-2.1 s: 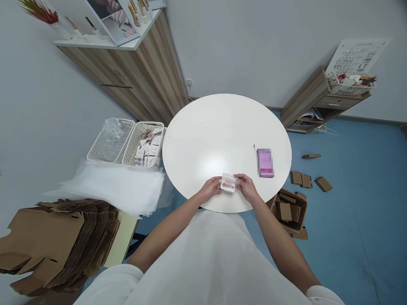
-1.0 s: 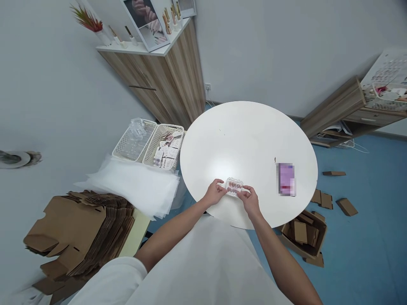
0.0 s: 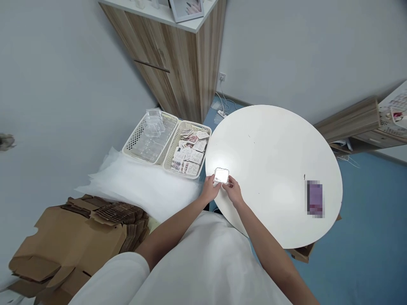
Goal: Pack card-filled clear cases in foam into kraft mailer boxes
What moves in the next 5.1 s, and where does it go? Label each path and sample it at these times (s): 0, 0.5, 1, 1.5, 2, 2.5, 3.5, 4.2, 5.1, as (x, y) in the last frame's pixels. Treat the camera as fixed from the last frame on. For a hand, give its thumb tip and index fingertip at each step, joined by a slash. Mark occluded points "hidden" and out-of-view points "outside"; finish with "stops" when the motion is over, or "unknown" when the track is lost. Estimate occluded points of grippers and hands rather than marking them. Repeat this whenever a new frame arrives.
clear plastic case with card: (221, 175) (218, 162) stops
white foam sheet: (148, 186) (148, 186) (148, 186) (148, 186) (148, 186) (150, 189) (174, 186) (256, 189) (265, 193)
left hand: (221, 183)/(216, 174) (216, 173)/(210, 163) (216, 181)/(211, 168) (200, 212)/(197, 203) (179, 208)/(172, 199) (175, 206)/(168, 198) unknown
right hand: (224, 184)/(228, 176) (220, 174)/(225, 165) (224, 180)/(227, 170) (204, 209)/(201, 202) (179, 201)/(181, 192) (174, 192)/(177, 184) (200, 191)/(200, 181) (276, 226)/(277, 213) (270, 225)/(270, 214)

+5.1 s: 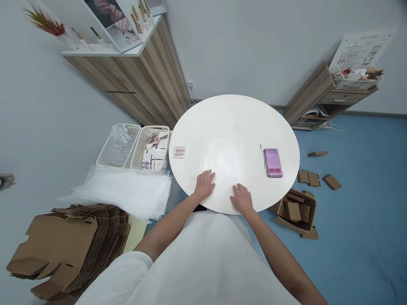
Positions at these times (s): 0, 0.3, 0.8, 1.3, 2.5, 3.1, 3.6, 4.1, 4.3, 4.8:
clear plastic case with card: (179, 152) (179, 152) (179, 152) (179, 152) (227, 177) (225, 182) stops
left hand: (213, 184)/(215, 174) (216, 192)/(221, 183) (213, 192)/(216, 180) (177, 163)/(171, 155) (219, 188)/(220, 176) (218, 195)/(220, 185) (218, 200)/(218, 191) (209, 193)/(212, 195) (210, 189)/(212, 192) (209, 183)/(210, 184)
right hand: (233, 196)/(233, 187) (235, 193)/(235, 185) (233, 188)/(234, 181) (186, 165)/(189, 157) (231, 191)/(231, 180) (231, 198)/(229, 191) (231, 193)/(229, 194) (230, 204)/(231, 198) (236, 195)/(235, 198) (235, 187)/(236, 190)

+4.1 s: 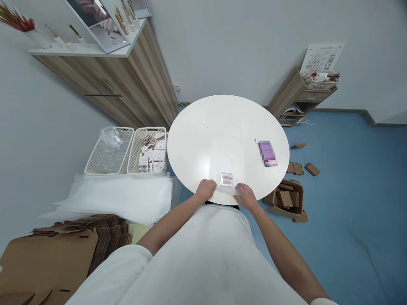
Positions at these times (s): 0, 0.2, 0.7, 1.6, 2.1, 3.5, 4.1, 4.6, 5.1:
left hand: (214, 188)/(216, 189) (214, 184)/(216, 186) (212, 178)/(212, 180) (220, 190)/(222, 182) (223, 175)/(221, 177) (217, 183)/(223, 173) (219, 181)/(224, 171) (223, 190)/(228, 178) (221, 189)/(227, 178)
right hand: (235, 195)/(235, 189) (239, 186)/(238, 189) (237, 179)/(237, 182) (229, 190)/(228, 184) (230, 176)/(229, 179) (228, 185)/(225, 178) (230, 183)/(226, 177) (238, 183)/(247, 179) (229, 176)/(229, 175)

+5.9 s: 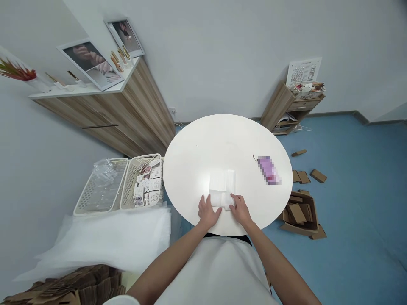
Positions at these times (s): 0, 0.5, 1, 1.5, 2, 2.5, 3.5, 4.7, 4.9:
white foam sheet: (222, 191) (218, 193) (221, 191) (221, 192) (221, 195) (222, 206) (221, 194) (183, 183) (177, 178)
left hand: (220, 209)/(212, 198) (215, 205)/(213, 204) (226, 210)/(226, 206) (221, 209)/(221, 199) (222, 214)/(223, 195) (214, 219)/(223, 209) (215, 199)/(213, 196) (181, 196)/(178, 188) (177, 192)/(172, 183)
right hand: (232, 207)/(230, 195) (228, 209)/(226, 197) (229, 203)/(225, 198) (228, 203)/(226, 198) (230, 214)/(221, 196) (229, 228)/(221, 208) (225, 198)/(228, 192) (187, 192)/(188, 184) (178, 187)/(181, 179)

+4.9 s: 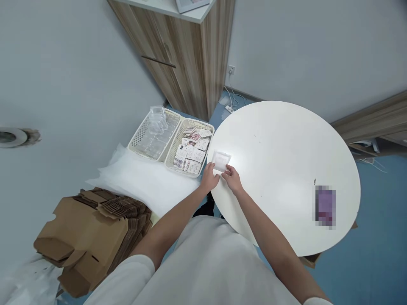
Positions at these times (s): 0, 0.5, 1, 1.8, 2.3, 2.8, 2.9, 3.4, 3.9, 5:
kraft mailer box: (81, 237) (81, 237) (81, 237) (81, 237) (81, 237) (71, 244) (75, 243) (66, 246) (56, 254) (264, 212)
left hand: (217, 175)/(215, 164) (217, 173)/(214, 159) (220, 187)/(216, 173) (216, 225)/(212, 214) (141, 238)/(136, 230) (121, 245)/(120, 238) (118, 245)/(122, 240) (104, 252)/(112, 248) (101, 270)/(104, 255) (229, 213)/(228, 206)
right hand: (223, 174)/(226, 165) (222, 170)/(226, 161) (232, 187)/(234, 179) (228, 213)/(225, 206) (170, 226)/(168, 218) (117, 229)/(105, 222) (118, 223)/(109, 216) (125, 235)/(128, 232) (103, 225)/(106, 212) (302, 231)/(300, 221)

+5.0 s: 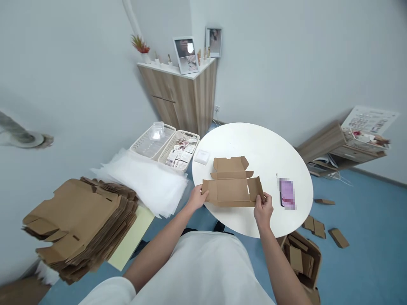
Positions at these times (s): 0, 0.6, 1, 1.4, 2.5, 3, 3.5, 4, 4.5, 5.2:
kraft mailer box: (231, 184) (246, 189) (248, 188) (244, 187) (243, 186) (239, 185) stops
left hand: (207, 192)/(207, 189) (225, 189)/(225, 185) (235, 213)/(237, 198) (231, 205)/(236, 198) (226, 200)/(224, 179) (217, 190)/(216, 184) (217, 192)/(217, 188) (225, 189)/(222, 187) (224, 190)/(223, 190) (222, 192)/(222, 191)
right hand: (259, 196)/(260, 193) (266, 209)/(265, 208) (264, 189)/(266, 183) (260, 186)/(257, 181) (247, 205)/(249, 188) (244, 204)/(246, 187) (244, 205)/(245, 188) (242, 204)/(244, 187) (240, 209)/(242, 188) (240, 211)/(243, 188)

